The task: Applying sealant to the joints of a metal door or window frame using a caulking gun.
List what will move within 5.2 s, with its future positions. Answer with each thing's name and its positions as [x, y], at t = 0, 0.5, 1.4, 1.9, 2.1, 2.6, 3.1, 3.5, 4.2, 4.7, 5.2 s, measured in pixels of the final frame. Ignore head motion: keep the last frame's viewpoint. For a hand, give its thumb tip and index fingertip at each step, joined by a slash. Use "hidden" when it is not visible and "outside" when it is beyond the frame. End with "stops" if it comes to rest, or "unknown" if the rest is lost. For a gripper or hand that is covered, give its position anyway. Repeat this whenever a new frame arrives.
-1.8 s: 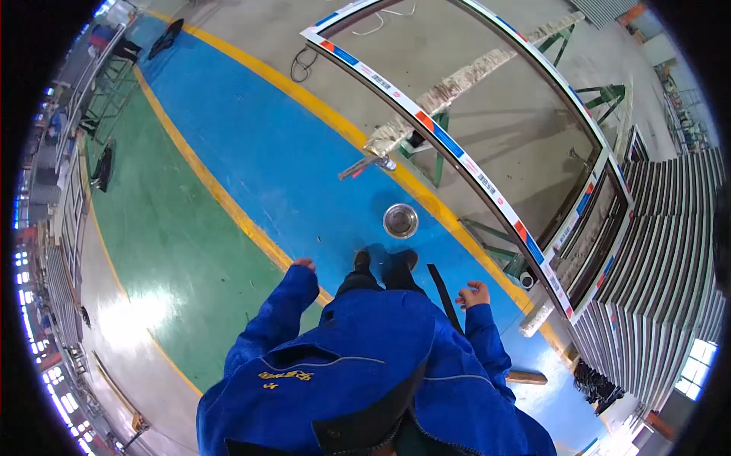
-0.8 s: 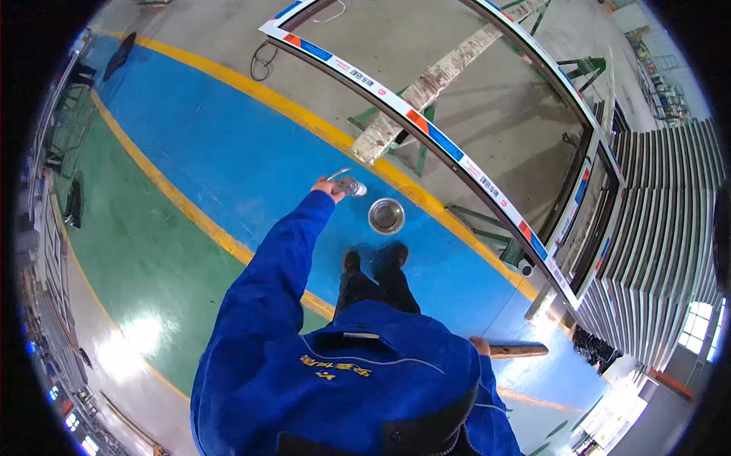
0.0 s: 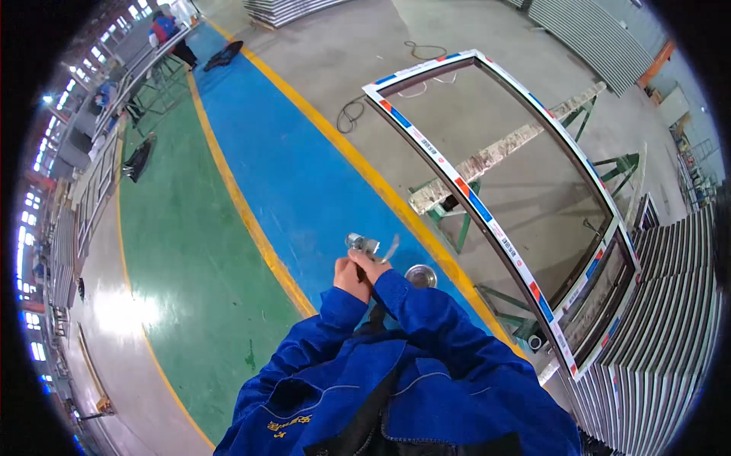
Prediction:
metal caulking gun with red trigger and sealant cartridge: [364, 246] [400, 242] [413, 171] [461, 137] [467, 130] [452, 125] [446, 124] stops
left hand: [366, 269]/[363, 258] [356, 271]/[359, 270] [366, 128]/[377, 140] [421, 99]/[424, 113] [427, 94]/[429, 108] [415, 98]/[418, 110] [410, 99]/[414, 109] stops
right hand: [354, 250]/[350, 255] [435, 258]/[415, 266] [430, 218]/[420, 204] [476, 159]/[466, 148] [482, 145]/[472, 139] [469, 132]/[458, 130] [466, 131]/[453, 129] [465, 131]/[450, 130] [464, 131]/[450, 130] [465, 131]/[449, 131] [465, 125]/[452, 126]

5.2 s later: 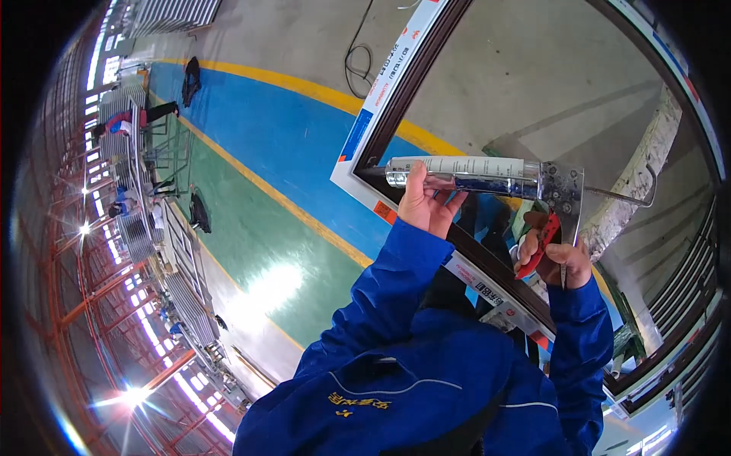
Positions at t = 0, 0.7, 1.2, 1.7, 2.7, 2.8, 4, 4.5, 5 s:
metal caulking gun with red trigger and sealant cartridge: [515, 179] [516, 184] [515, 184] [494, 201] [356, 247] [354, 250] [475, 114] [542, 71] [550, 64]
left hand: [415, 164]/[439, 169] [413, 168]/[442, 172] [413, 166]/[439, 178] [391, 178]/[430, 165] [296, 203]/[324, 196] [289, 201]/[317, 193] outside/[474, 23] [532, 1]/[525, 16] outside/[528, 6]
right hand: [556, 252]/[530, 215] [553, 259]/[531, 220] [551, 263]/[531, 224] [529, 298]/[522, 249] [381, 360]/[407, 314] [379, 355]/[400, 308] [388, 205]/[441, 170] [497, 111]/[513, 97] [517, 101]/[524, 83]

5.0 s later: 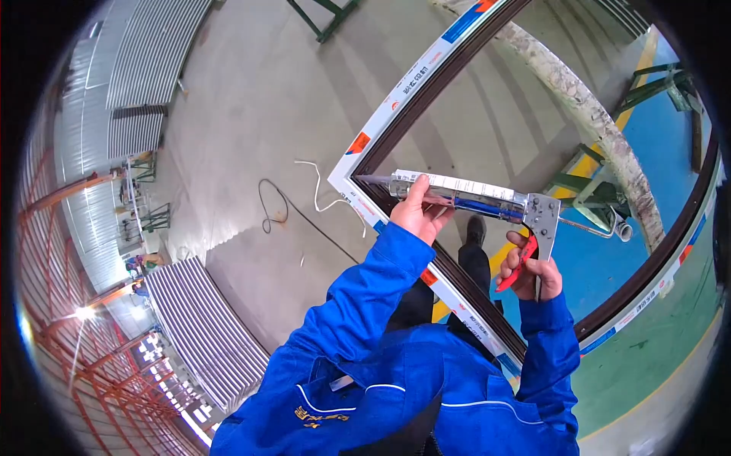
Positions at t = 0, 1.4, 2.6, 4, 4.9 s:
metal caulking gun with red trigger and sealant cartridge: [503, 204] [495, 201] [497, 207] [384, 270] outside
left hand: [422, 178]/[434, 187] [413, 179]/[427, 183] [415, 184]/[430, 184] [364, 206]/[392, 194] outside
right hand: [534, 263]/[513, 234] [524, 258]/[505, 232] [525, 266]/[510, 240] [405, 355]/[389, 312] [555, 452]/[557, 444]

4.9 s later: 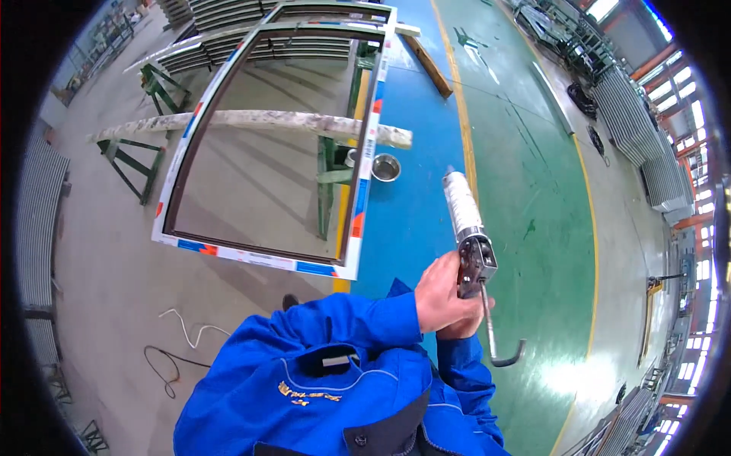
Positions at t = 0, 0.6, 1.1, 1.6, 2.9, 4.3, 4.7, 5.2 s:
metal caulking gun with red trigger and sealant cartridge: [471, 234] [502, 175] [509, 130] [500, 87] [464, 64] [349, 58] [346, 64] [343, 65]
left hand: [482, 300]/[475, 257] [500, 198]/[502, 189] [505, 138]/[507, 133] [507, 103]/[504, 98] [481, 75]/[474, 72] [361, 68]/[355, 70] [353, 74]/[350, 74] [347, 74]/[347, 75]
right hand: [459, 264]/[460, 265] [520, 231]/[522, 223] [541, 125]/[519, 122] [519, 75]/[502, 77] [474, 45]/[460, 55] [361, 43]/[359, 51] stops

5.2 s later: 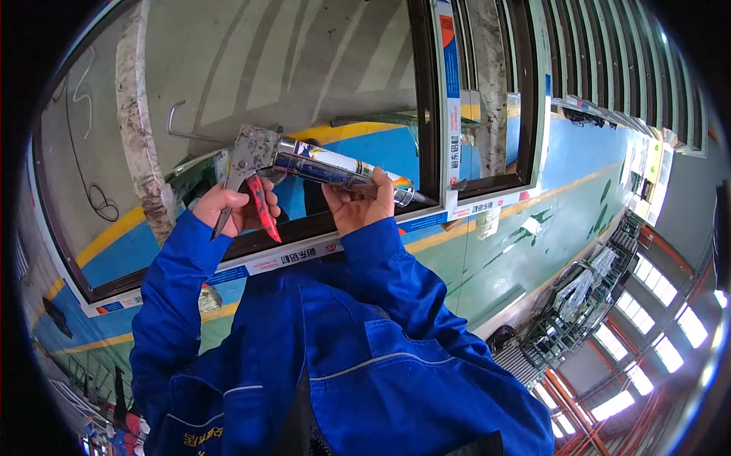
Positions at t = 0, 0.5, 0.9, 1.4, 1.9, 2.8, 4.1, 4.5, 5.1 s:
metal caulking gun with red trigger and sealant cartridge: [297, 158] [299, 161] [300, 161] [299, 161] [293, 163] [300, 164] [366, 177] [416, 173] [225, 261]
left hand: [240, 201]/[267, 184] [246, 192]/[258, 194] [249, 192]/[259, 195] [250, 194]/[256, 198] [244, 196]/[250, 199] [252, 202]/[256, 208] [329, 264]/[312, 254] [402, 271]/[368, 258] [222, 364]/[220, 302]
right hand: [379, 171]/[355, 169] [377, 171]/[356, 173] [378, 172]/[356, 172] [377, 171]/[354, 171] [373, 172]/[350, 169] [383, 173]/[359, 163] [430, 192]/[408, 166] [448, 196]/[435, 174] [399, 198]/[345, 171]

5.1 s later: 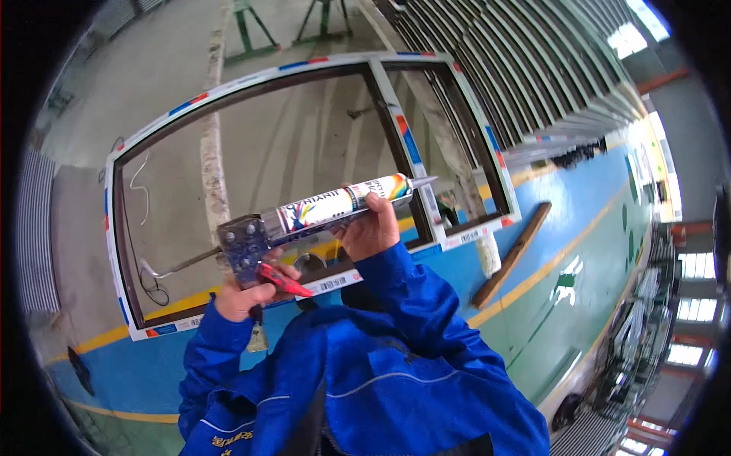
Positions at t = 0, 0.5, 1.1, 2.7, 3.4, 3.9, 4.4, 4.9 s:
metal caulking gun with red trigger and sealant cartridge: [291, 221] [303, 149] [319, 129] [315, 128] [312, 120] [310, 111] [309, 104] [309, 84]
left hand: [273, 288]/[281, 254] [313, 184]/[309, 171] [320, 147]/[327, 143] [316, 148]/[324, 149] [312, 138]/[322, 140] [314, 125]/[321, 130] [313, 117]/[318, 124] [313, 92]/[318, 103]
right hand: [375, 195]/[348, 188] [327, 106]/[325, 113] [338, 91]/[337, 99] [334, 90]/[334, 98] [336, 86]/[334, 94] [339, 80]/[332, 90] [343, 78]/[332, 87] [344, 67]/[329, 73]

